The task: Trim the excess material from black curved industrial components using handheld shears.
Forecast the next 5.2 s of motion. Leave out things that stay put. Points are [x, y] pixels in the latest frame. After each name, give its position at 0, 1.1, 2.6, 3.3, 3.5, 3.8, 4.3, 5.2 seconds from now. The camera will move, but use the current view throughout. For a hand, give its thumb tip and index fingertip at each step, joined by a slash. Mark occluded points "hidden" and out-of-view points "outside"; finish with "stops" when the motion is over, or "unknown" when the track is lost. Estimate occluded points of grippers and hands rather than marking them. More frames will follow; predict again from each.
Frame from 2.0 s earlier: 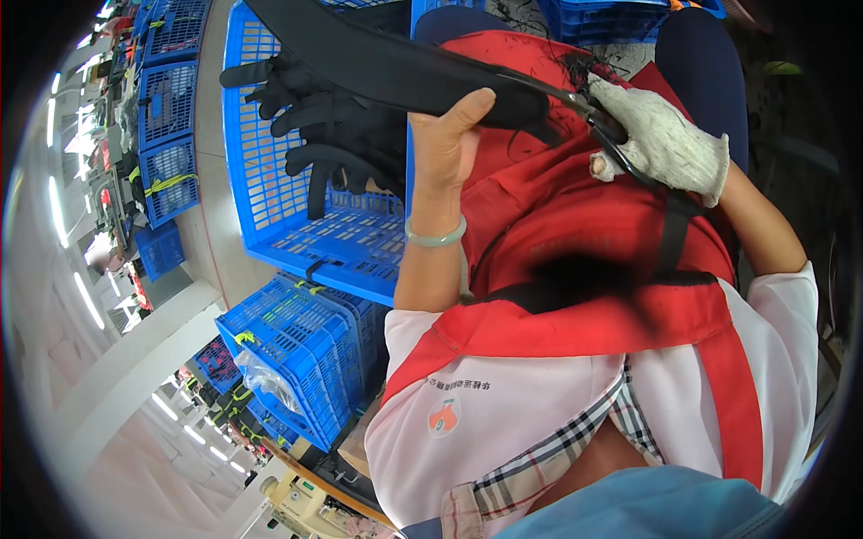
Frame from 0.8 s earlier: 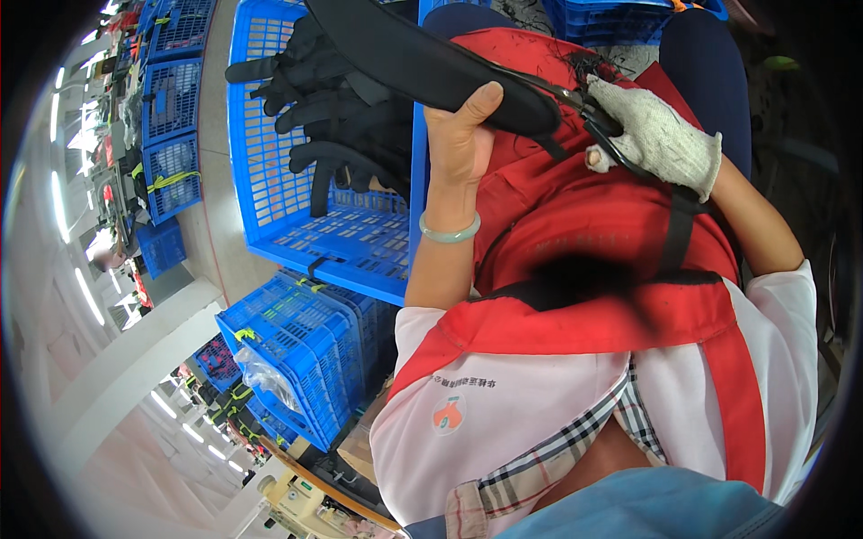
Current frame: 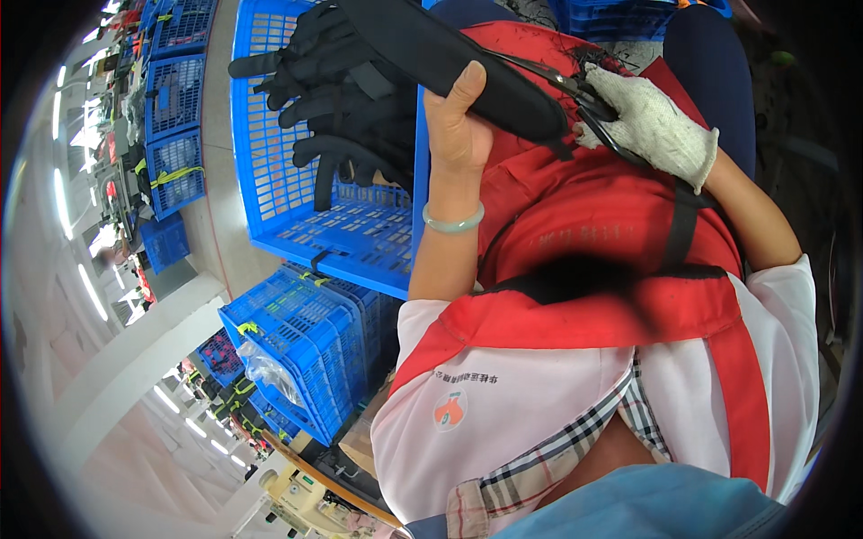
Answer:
black-handled metal shears: [574, 89] [565, 82] [567, 47] [575, 87] [576, 87] [583, 90] [594, 93] [638, 79]
black curved padded strap: [421, 47] [423, 49] [400, 48] [385, 62] [390, 65] [382, 63] [393, 65] [452, 80]
left hand: [488, 74]/[473, 48] [492, 75]/[474, 49] [535, 82]/[517, 50] [479, 59]/[479, 45] [477, 61]/[472, 44] [489, 63]/[477, 44] [510, 87]/[487, 60] [429, 61]/[425, 49]
right hand: [582, 133]/[592, 109] [573, 104]/[572, 67] [557, 92]/[544, 51] [579, 138]/[596, 107] [584, 120]/[595, 115] [588, 112]/[596, 110] [601, 120]/[608, 124] [634, 117]/[617, 74]

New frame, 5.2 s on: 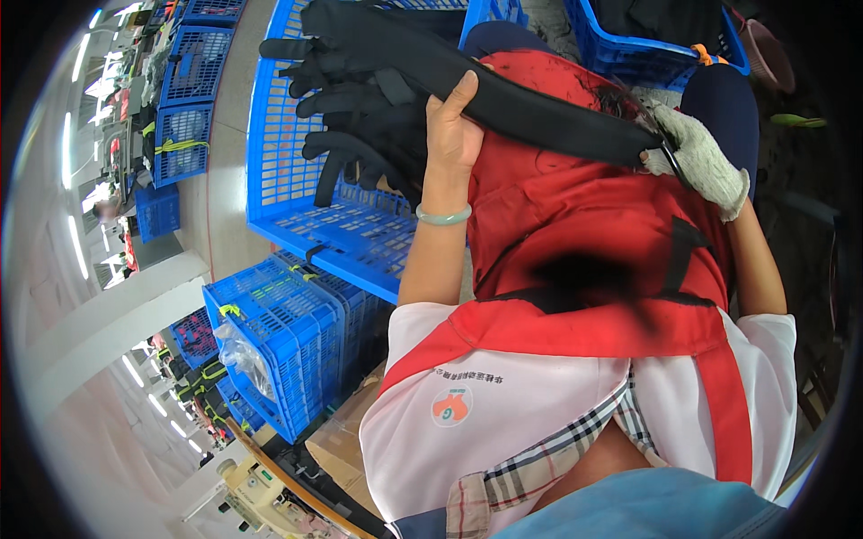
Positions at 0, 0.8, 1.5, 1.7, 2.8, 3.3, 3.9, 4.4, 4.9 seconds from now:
black-handled metal shears: [655, 127] [696, 33] outside outside [616, 41] [582, 27] [537, 52] [573, 93] [546, 84]
black curved padded strap: [488, 98] [645, 42] outside outside hidden hidden hidden hidden hidden
black curved padded strap: hidden hidden hidden hidden [370, 151] [347, 129] [430, 50] [443, 44] [459, 35]
left hand: [472, 76]/[470, 64] [632, 83]/[635, 70] [562, 76]/[570, 69] [414, 109]/[416, 105] [391, 144]/[391, 158] [354, 139]/[350, 142] [412, 45]/[417, 29] [448, 39]/[438, 22] [470, 38]/[458, 17]
right hand: [646, 160]/[636, 119] [671, 25]/[668, 26] outside outside [611, 58]/[617, 54] [576, 46]/[585, 46] [537, 66]/[533, 73] [566, 133]/[571, 111] [540, 123]/[557, 79]

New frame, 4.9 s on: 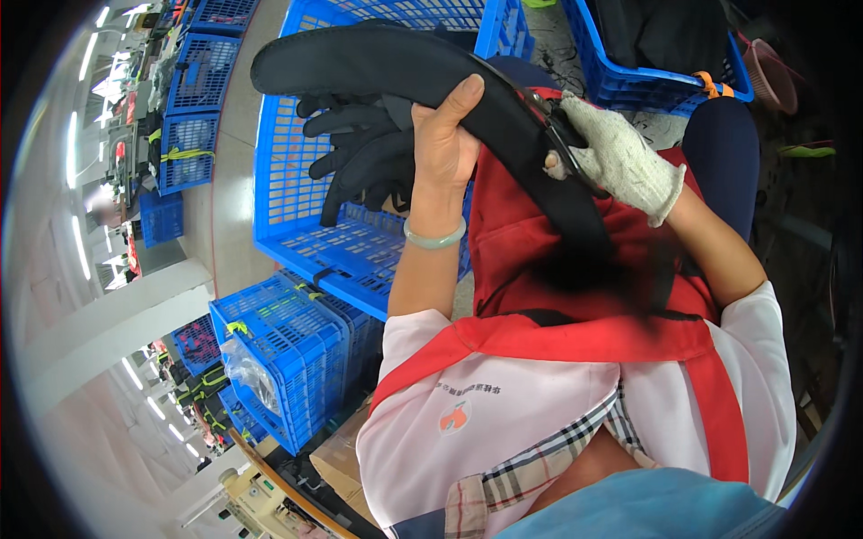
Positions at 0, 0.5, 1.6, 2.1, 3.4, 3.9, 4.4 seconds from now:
black-handled metal shears: [549, 128] [562, 87] [664, 66] [645, 104] [601, 168] stops
black curved padded strap: [465, 84] [445, 53] [533, 168] [455, 108] [435, 92] [436, 94] [447, 97]
left hand: [477, 88]/[465, 64] [460, 52]/[448, 30] [574, 151]/[562, 108] [537, 133]/[524, 98] [543, 159]/[527, 115] [546, 162]/[528, 122] [517, 145]/[506, 111]
right hand: [541, 172]/[560, 120] [553, 125]/[557, 110] [615, 110]/[613, 82] [592, 155]/[594, 128] [602, 224]/[621, 183] [599, 225]/[610, 170] [592, 210]/[605, 180]

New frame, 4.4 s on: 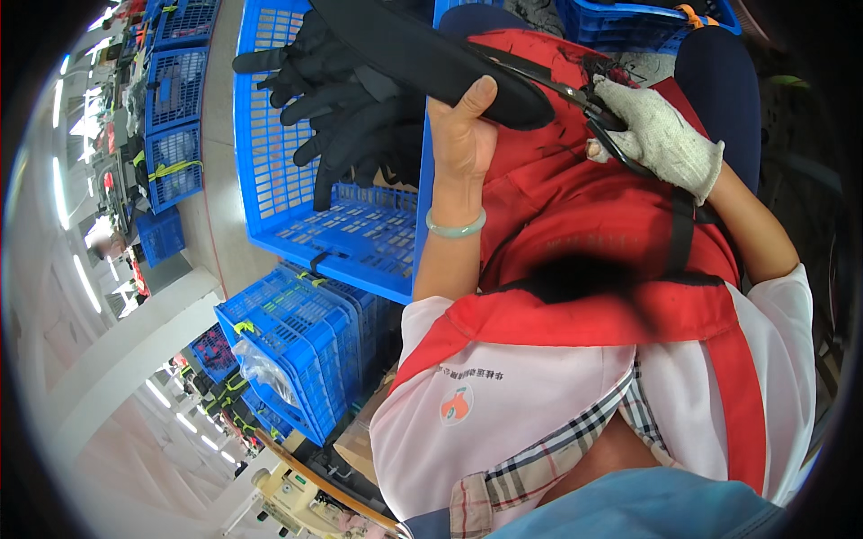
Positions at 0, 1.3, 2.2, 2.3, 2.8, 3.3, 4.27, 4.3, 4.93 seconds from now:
black-handled metal shears: [584, 101] [570, 95] [573, 102] [590, 120] [581, 94] [569, 88] [570, 90] [570, 89] [603, 120]
black curved padded strap: [405, 49] [415, 56] [431, 39] [430, 55] [455, 82] [467, 79] [479, 92] [479, 91] [485, 79]
left hand: [490, 85]/[473, 53] [497, 84]/[475, 57] [534, 96]/[517, 75] [458, 85]/[431, 70] [476, 87]/[456, 66] [497, 87]/[470, 62] [510, 98]/[482, 72] [510, 99]/[482, 73] [480, 70]/[478, 50]
right hand: [586, 147]/[596, 114] [577, 140]/[585, 94] [581, 128]/[581, 103] [600, 130]/[597, 103] [601, 134]/[597, 88] [599, 129]/[581, 74] [590, 113]/[580, 78] [590, 114]/[579, 78] [604, 79]/[595, 98]

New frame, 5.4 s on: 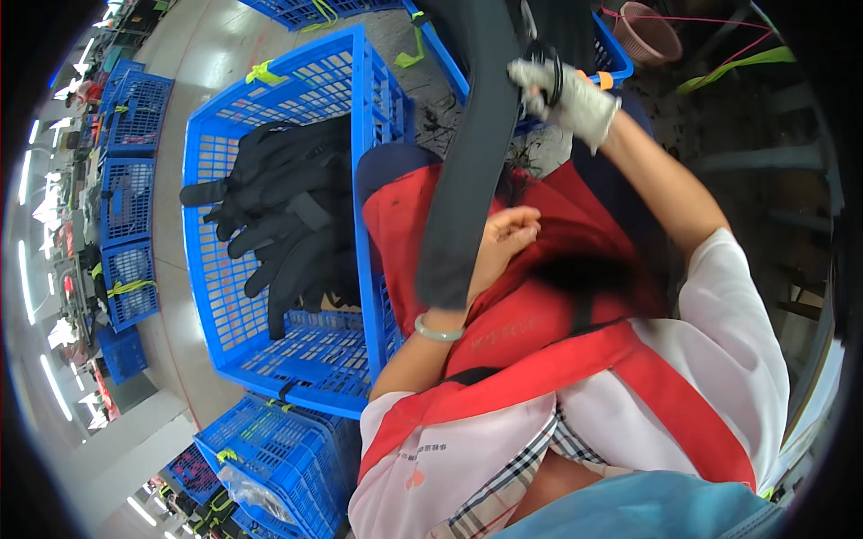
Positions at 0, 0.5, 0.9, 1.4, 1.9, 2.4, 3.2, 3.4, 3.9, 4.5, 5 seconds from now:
black-handled metal shears: [534, 43] [491, 32] [529, 9] [502, 66] [417, 174] [445, 214] [436, 209] [435, 205] [432, 199] [492, 87] [485, 137]
black curved padded strap: [488, 115] [496, 44] [508, 11] hidden hidden hidden hidden hidden hidden hidden hidden
black curved padded strap: hidden hidden [310, 233] [321, 225] [305, 229] [321, 218] [323, 212] [326, 213] [328, 209] [427, 259] [446, 291]
left hand: [531, 231]/[535, 213] [536, 219]/[542, 205] [335, 223]/[340, 216] [328, 206]/[328, 210] [319, 233]/[315, 213] [325, 219]/[314, 199] [367, 220]/[350, 197] [374, 217]/[360, 202] [361, 209]/[347, 193] [440, 290]/[430, 265] [455, 193]/[453, 183]
right hand: [520, 71]/[515, 76] [504, 36]/[495, 24] [522, 35]/[523, 26] [499, 85]/[499, 78] [411, 200]/[406, 183] [466, 267]/[460, 215] [442, 248]/[451, 215] [442, 250]/[450, 204] [440, 243]/[442, 198] [467, 150]/[460, 131] [472, 194]/[463, 169]

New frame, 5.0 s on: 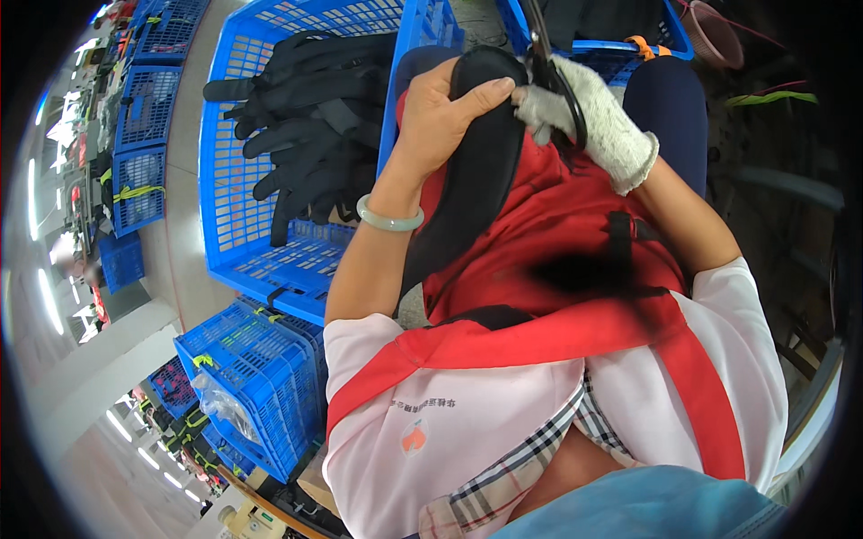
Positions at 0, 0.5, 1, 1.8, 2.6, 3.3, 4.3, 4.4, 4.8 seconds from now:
black-handled metal shears: [542, 47] [566, 64] [612, 27] [551, 68] [551, 142] [553, 150] [537, 141] [535, 142] [531, 138]
black curved padded strap: [475, 189] [473, 200] [530, 171] [389, 92] [370, 88] [379, 93] [385, 96] [384, 97] [395, 99]
left hand: [504, 86]/[503, 80] [500, 83]/[500, 74] [523, 103]/[512, 62] [465, 101]/[442, 72] [468, 136]/[451, 100] [469, 139]/[455, 106] [475, 140]/[457, 107] [478, 142]/[459, 107] [460, 131]/[441, 104]
right hand: [520, 95]/[512, 76] [552, 104]/[565, 81] [588, 86]/[569, 70] [527, 118]/[527, 91] [558, 206]/[565, 152] [563, 197]/[571, 164] [539, 187]/[545, 153] [538, 188]/[545, 150] [539, 199]/[549, 136]

